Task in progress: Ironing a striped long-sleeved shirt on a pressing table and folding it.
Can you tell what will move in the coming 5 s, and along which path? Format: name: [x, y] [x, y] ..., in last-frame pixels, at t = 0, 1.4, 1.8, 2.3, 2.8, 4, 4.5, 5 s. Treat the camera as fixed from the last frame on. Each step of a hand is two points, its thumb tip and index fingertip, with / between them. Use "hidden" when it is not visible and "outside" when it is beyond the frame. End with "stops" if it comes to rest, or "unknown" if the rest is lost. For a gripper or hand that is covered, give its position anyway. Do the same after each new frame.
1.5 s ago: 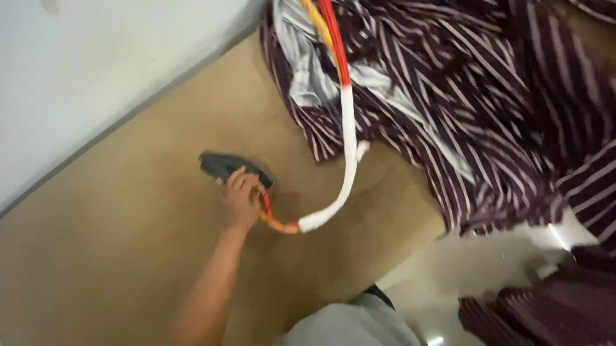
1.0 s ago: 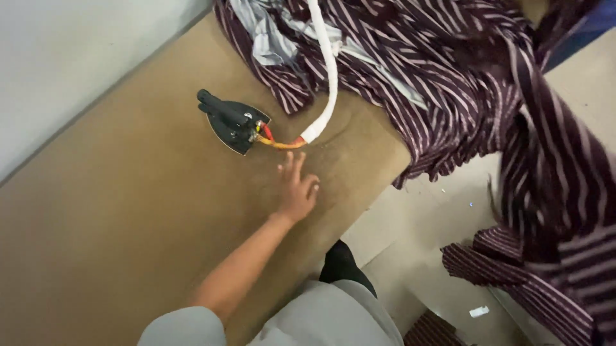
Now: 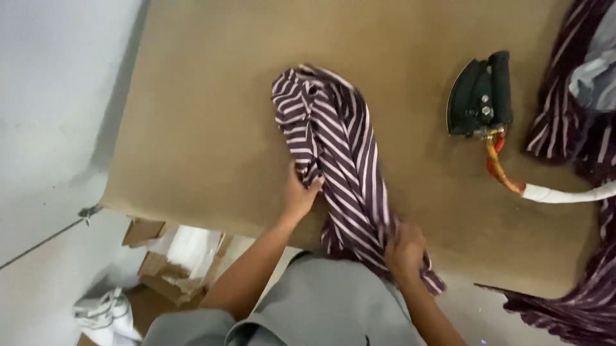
purple striped long-sleeved shirt: [339, 163] [321, 207] [296, 190] [299, 206] [296, 225] [264, 147] [215, 173] [290, 165]
left hand: [319, 178]/[305, 166] [203, 156]/[188, 157] [270, 199]/[249, 190] [209, 179]/[199, 171] [276, 200]/[257, 183] [178, 23]/[197, 26] [42, 63]/[59, 70] [233, 72]/[236, 72]
right hand: [393, 233]/[405, 225] [450, 201]/[458, 201] [347, 189]/[373, 170] [374, 157]/[374, 158] [336, 211]/[337, 206] [298, 169]/[298, 149] [317, 247]/[316, 233] [476, 219]/[488, 205]

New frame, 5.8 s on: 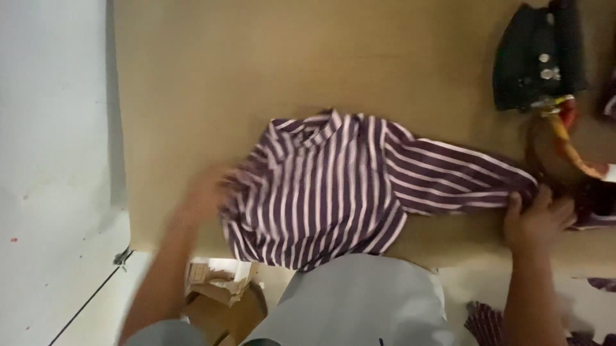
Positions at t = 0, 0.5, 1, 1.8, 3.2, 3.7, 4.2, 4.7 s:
purple striped long-sleeved shirt: [318, 192] [308, 187] [304, 210] [306, 196] [299, 186] [280, 184] [303, 189] [290, 185]
left hand: [219, 186]/[221, 169] [190, 186]/[161, 175] [175, 191]/[167, 191] [267, 109]/[260, 109] [359, 209]/[359, 186] [355, 215]/[360, 177] stops
right hand: [514, 196]/[543, 186] [515, 194]/[543, 185] [511, 196]/[539, 187] [590, 223]/[586, 212] [591, 196]/[600, 181] outside outside [609, 160]/[609, 165]

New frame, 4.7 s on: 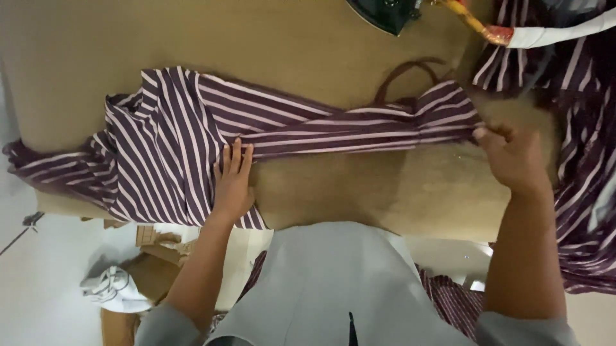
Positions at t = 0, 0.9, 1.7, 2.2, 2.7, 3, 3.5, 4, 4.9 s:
black steam iron with hose: [385, 12] [385, 12] [385, 12] [369, 16] [405, 189] [331, 178] [275, 160] [369, 152] [240, 128]
purple striped long-sleeved shirt: [168, 154] [172, 151] [170, 153] [167, 155] [167, 155] [167, 155] [195, 157] [192, 165] [181, 159]
left hand: [247, 185]/[250, 148] [252, 182]/[258, 163] [237, 174]/[255, 162] [240, 179]/[253, 164] [233, 176]/[250, 161] [231, 189]/[243, 165] [180, 81]/[180, 71] [154, 87]/[160, 83] [130, 81]/[135, 79]
right hand: [472, 135]/[477, 139] [410, 175]/[408, 173] [418, 140]/[426, 151] [404, 71]/[425, 47] [397, 193]/[420, 178] [313, 188]/[332, 169] [249, 152]/[275, 145] [366, 133]/[385, 134] [233, 122]/[257, 120]

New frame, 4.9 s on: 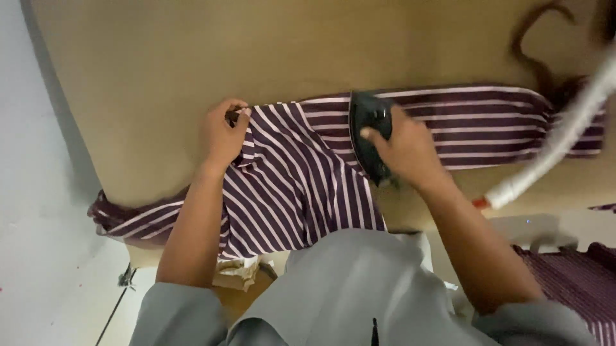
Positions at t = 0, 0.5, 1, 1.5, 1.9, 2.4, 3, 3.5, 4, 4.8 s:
black steam iron with hose: [375, 136] [347, 105] [286, 95] [368, 136] [379, 136] [544, 113] [567, 133] [541, 19] outside [552, 126]
purple striped long-sleeved shirt: [294, 183] [293, 180] [279, 181] [279, 174] [304, 193] [281, 184] [278, 171] [301, 183] stops
left hand: [245, 110]/[246, 107] [241, 110]/[242, 107] [217, 113]/[213, 108] [302, 185]/[304, 181] [381, 190]/[388, 187] [382, 182]/[376, 168] [520, 33]/[525, 23] outside [458, 171]/[459, 167] [343, 202]/[320, 186]
right hand: [364, 131]/[386, 125] [329, 133]/[348, 114] [258, 113]/[269, 94] [351, 145]/[372, 127] [370, 151]/[384, 131] [564, 117]/[584, 109] [565, 136]/[574, 115] outside outside [548, 131]/[560, 107]

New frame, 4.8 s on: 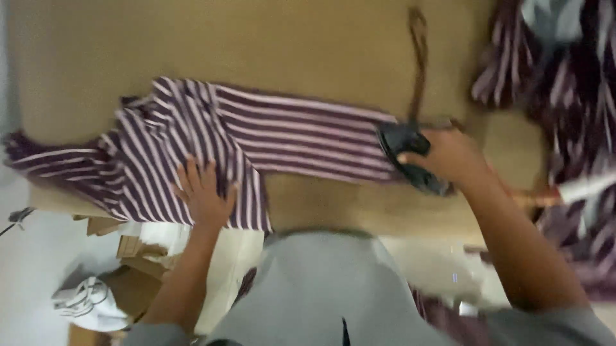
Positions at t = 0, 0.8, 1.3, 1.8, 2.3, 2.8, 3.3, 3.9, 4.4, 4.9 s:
black steam iron with hose: [416, 154] [253, 14] stops
purple striped long-sleeved shirt: [185, 154] [151, 163] [292, 154] [363, 160] [350, 156] [251, 146] [331, 146] [304, 141] [290, 143] [356, 154]
left hand: [238, 183]/[217, 161] [209, 194]/[216, 171] [133, 152]/[121, 138] [96, 141]/[99, 141] [139, 168]/[138, 166] [93, 134]/[108, 134] [152, 167]/[144, 161] [143, 158]/[144, 159] [137, 163]/[138, 156] [138, 161]/[137, 163]
right hand: [402, 152]/[421, 138] [205, 107]/[198, 85] unknown

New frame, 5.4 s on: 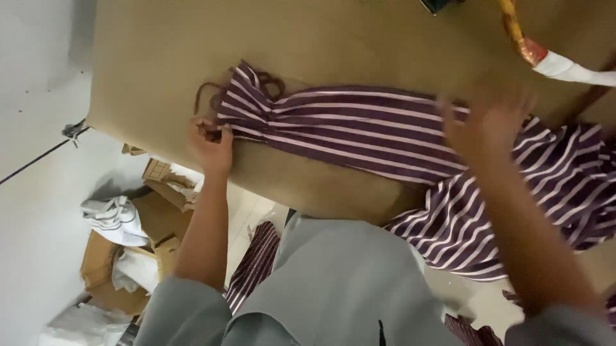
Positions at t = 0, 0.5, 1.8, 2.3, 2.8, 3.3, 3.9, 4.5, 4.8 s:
black steam iron with hose: [438, 5] outside [218, 109] [431, 142] [418, 141] [416, 141] [418, 139] [405, 144] [351, 143]
purple striped long-sleeved shirt: [491, 202] [470, 184] [439, 216] [441, 217] [425, 210] [429, 208] [432, 207] [432, 212] [466, 206]
left hand: [225, 124]/[213, 126] [222, 122]/[207, 126] [115, 154]/[113, 153] [196, 98]/[200, 96] [184, 41]/[186, 39] [214, 51]/[202, 10] outside outside outside
right hand: [443, 96]/[479, 72] [469, 0]/outside [196, 145]/[213, 110] [421, 141]/[449, 117] [406, 133]/[437, 116] [401, 138]/[433, 126] [399, 138]/[432, 130] [384, 156]/[405, 136] [328, 170]/[337, 145]

